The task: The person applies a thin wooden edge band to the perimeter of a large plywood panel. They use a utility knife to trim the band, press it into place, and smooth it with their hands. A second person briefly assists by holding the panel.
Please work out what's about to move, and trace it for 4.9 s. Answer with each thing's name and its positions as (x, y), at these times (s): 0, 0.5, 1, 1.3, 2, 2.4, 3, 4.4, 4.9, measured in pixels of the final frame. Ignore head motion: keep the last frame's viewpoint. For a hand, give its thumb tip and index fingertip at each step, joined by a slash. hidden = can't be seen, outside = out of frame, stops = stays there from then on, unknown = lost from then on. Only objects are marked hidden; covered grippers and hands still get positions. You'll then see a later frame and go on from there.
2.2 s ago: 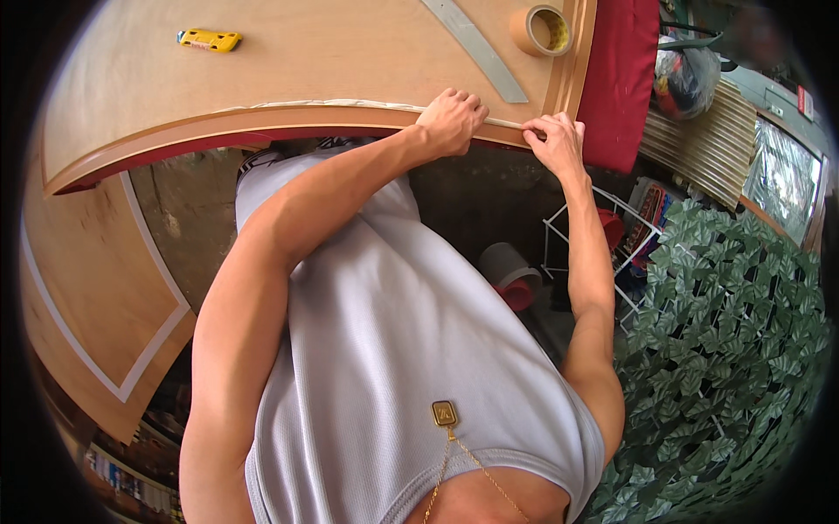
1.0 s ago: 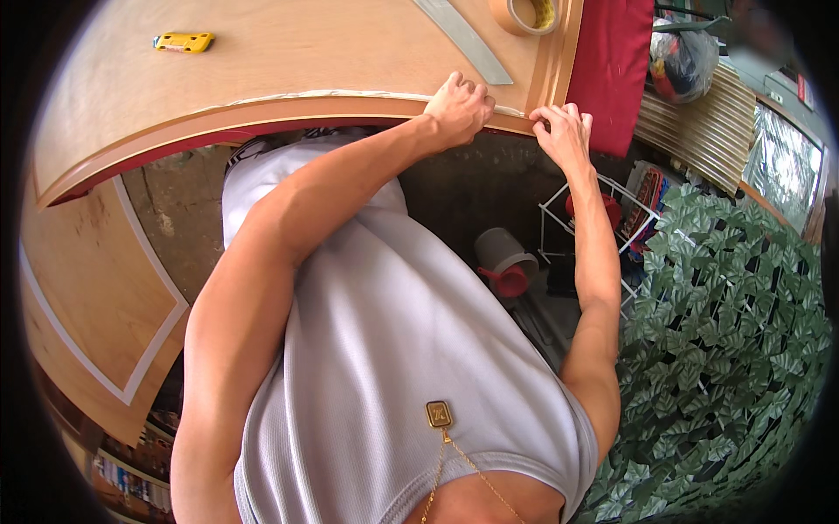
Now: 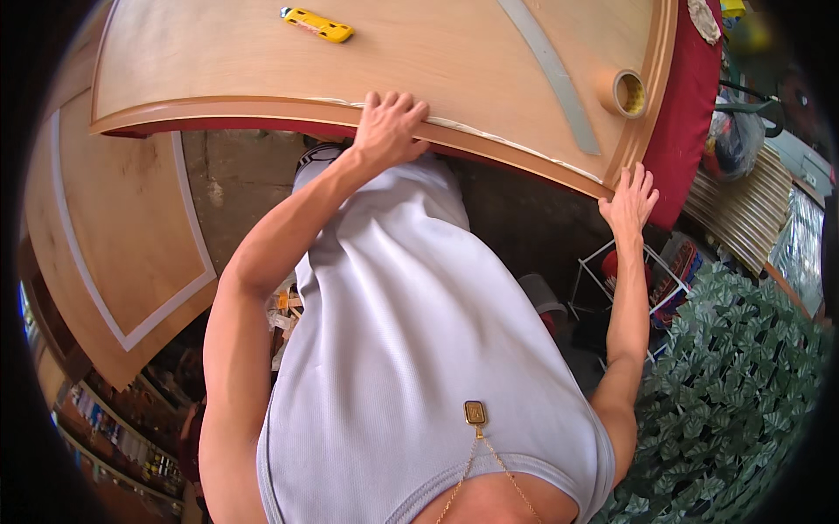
left hand: (426, 144)/(423, 118) (337, 128)/(337, 100) (252, 96)/(258, 97) (246, 93)/(251, 92) (210, 98)/(217, 97) (203, 97)/(210, 95) (185, 97)/(190, 96) (162, 102)/(164, 101) (151, 106)/(151, 105)
right hand: (607, 196)/(620, 172) (350, 121)/(347, 92) (279, 115)/(291, 98) (270, 117)/(276, 97) (242, 113)/(239, 93) (233, 110)/(231, 91) (205, 111)/(201, 94) (187, 108)/(181, 92) (174, 112)/(169, 97)

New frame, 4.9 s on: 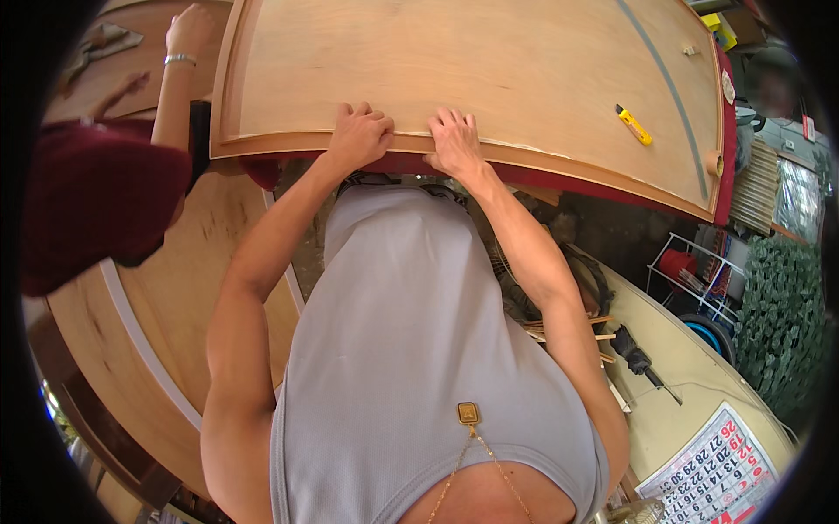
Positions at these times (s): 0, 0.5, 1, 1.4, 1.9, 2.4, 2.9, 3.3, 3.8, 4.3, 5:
left hand: (388, 134)/(384, 133) (356, 135)/(357, 132) (345, 136)/(346, 132) (326, 137)/(327, 133) (296, 143)/(301, 133) (271, 144)/(277, 134) (251, 141)/(255, 134) (240, 146)/(241, 138) (226, 141)/(231, 130) (229, 143)/(235, 137) (251, 146)/(244, 113)
right hand: (431, 152)/(429, 130) (409, 153)/(408, 132) (391, 146)/(380, 129) (376, 142)/(363, 129) (365, 141)/(354, 130) (366, 140)/(356, 131) (366, 141)/(356, 133) (366, 142)/(356, 132) (365, 143)/(356, 134) (363, 148)/(354, 137) (412, 153)/(440, 116)

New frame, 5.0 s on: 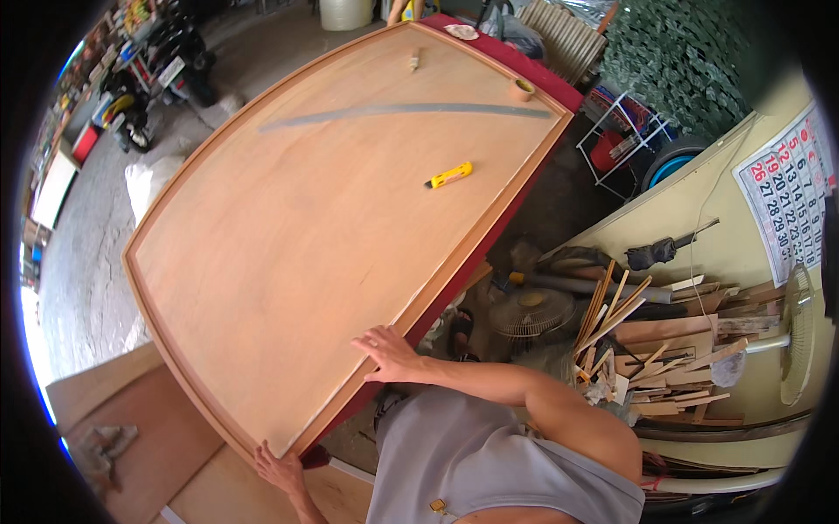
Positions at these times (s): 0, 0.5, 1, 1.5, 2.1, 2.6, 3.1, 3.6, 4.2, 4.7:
pink and navy cloth rag: (460, 31) (460, 31) (460, 31) (460, 31) (460, 31) (462, 34) (484, 29) (559, 59) (517, 198) (553, 143)
left hand: (289, 453)/(264, 440) (425, 292)/(408, 275) (425, 278)/(424, 273) (440, 266)/(438, 263) (490, 265)/(474, 254) (506, 248)/(492, 238) (502, 246)/(491, 238) (480, 272)/(464, 258) (477, 265)/(462, 247) (469, 270)/(456, 256)
right hand: (370, 375)/(356, 341) (517, 233)/(523, 226) (548, 302)/(553, 300) (554, 192)/(556, 191) (484, 59)/(486, 58) (463, 49)/(463, 45) (489, 22)/(478, 23) (578, 62)/(547, 62) (495, 226)/(490, 215) (535, 168)/(537, 163)

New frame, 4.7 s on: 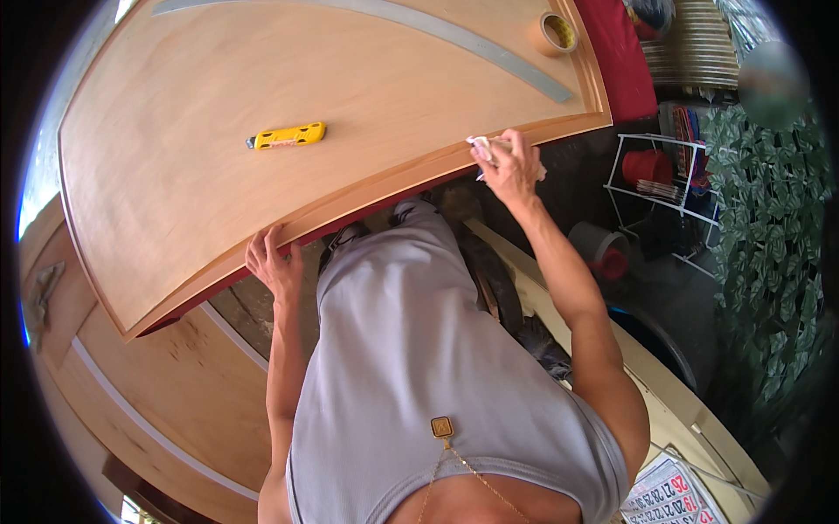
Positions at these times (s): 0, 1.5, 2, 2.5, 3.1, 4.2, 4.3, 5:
pink and navy cloth rag: (498, 156) (393, 203) (270, 263) (196, 297) (158, 312) (138, 307) (139, 306) (129, 307)
left hand: (292, 242)/(276, 226) (266, 271)/(232, 276) (202, 292)/(188, 306) (177, 290)/(168, 295) stops
right hand: (474, 154)/(486, 148) (387, 177)/(396, 171) (260, 235)/(281, 226) (183, 276)/(202, 262) (142, 306)/(152, 291) (133, 315)/(136, 295) (134, 313)/(138, 294) (126, 313)/(126, 311)

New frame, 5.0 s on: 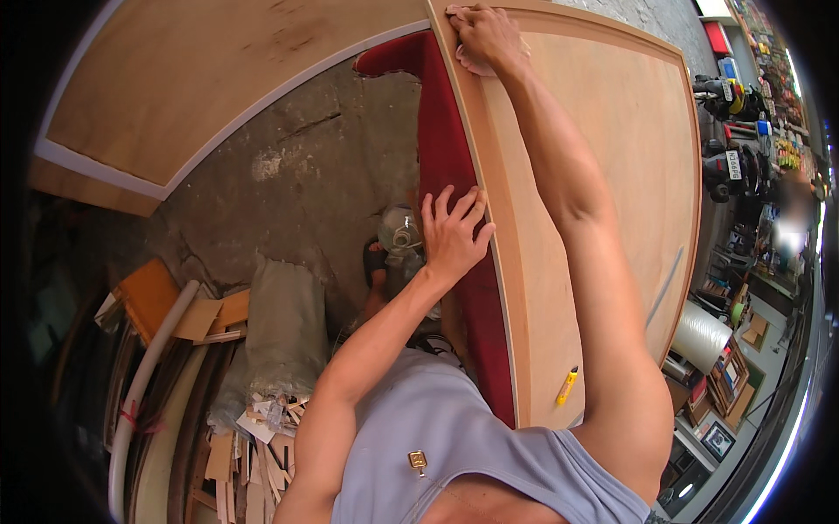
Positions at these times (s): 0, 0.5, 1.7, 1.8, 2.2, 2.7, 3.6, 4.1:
pink and navy cloth rag: (475, 50) (494, 138) (526, 404) (527, 416) (528, 452) (519, 473) (506, 467) (509, 465)
left hand: (489, 228)/(481, 194) (485, 221)/(475, 187) (505, 296)/(499, 244) (504, 306)/(493, 254) (503, 304)/(483, 255) (493, 273)/(470, 221) (497, 267)/(472, 225) (498, 274)/(475, 226)
right hand: (463, 26)/(457, 19) (478, 118)/(481, 120) (509, 401)/(516, 391) (510, 412)/(516, 403) (512, 443)/(515, 436) (512, 457)/(512, 459) (517, 455)/(516, 453) (521, 454)/(518, 454)

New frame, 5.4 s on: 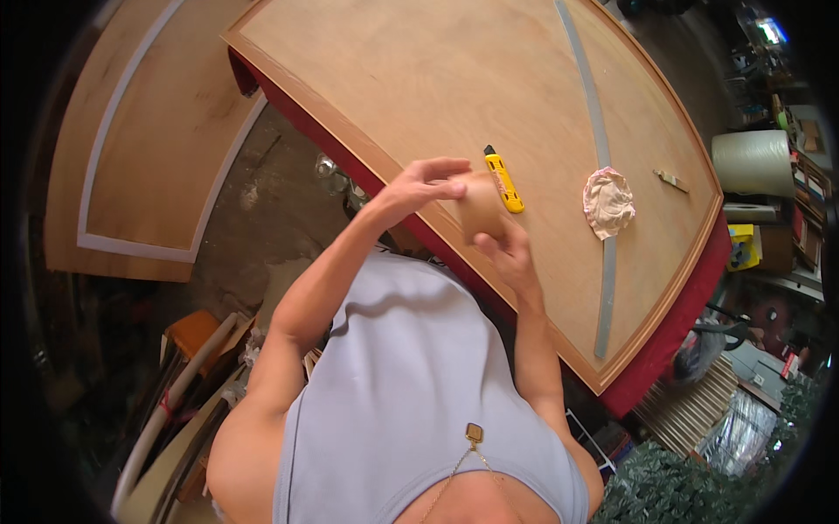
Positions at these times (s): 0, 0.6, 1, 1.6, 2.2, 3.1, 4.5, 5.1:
brown tape roll: (480, 207) (399, 169) (395, 185) (323, 138) (249, 33) (254, 35) (250, 25) (264, 34)
left hand: (462, 186)/(463, 168) (363, 141)/(357, 143) (360, 162)/(358, 157) (265, 83)/(264, 85) (250, 31)/(247, 31) (252, 33)/(240, 26) (265, 21)/(268, 39) (257, 32)/(263, 46)
right hand: (479, 236)/(475, 222) (385, 194)/(390, 179) (390, 213)/(397, 200) (300, 144)/(309, 130) (245, 37)/(252, 37) (247, 36)/(252, 36) (246, 47)/(262, 54) (264, 69)/(279, 72)

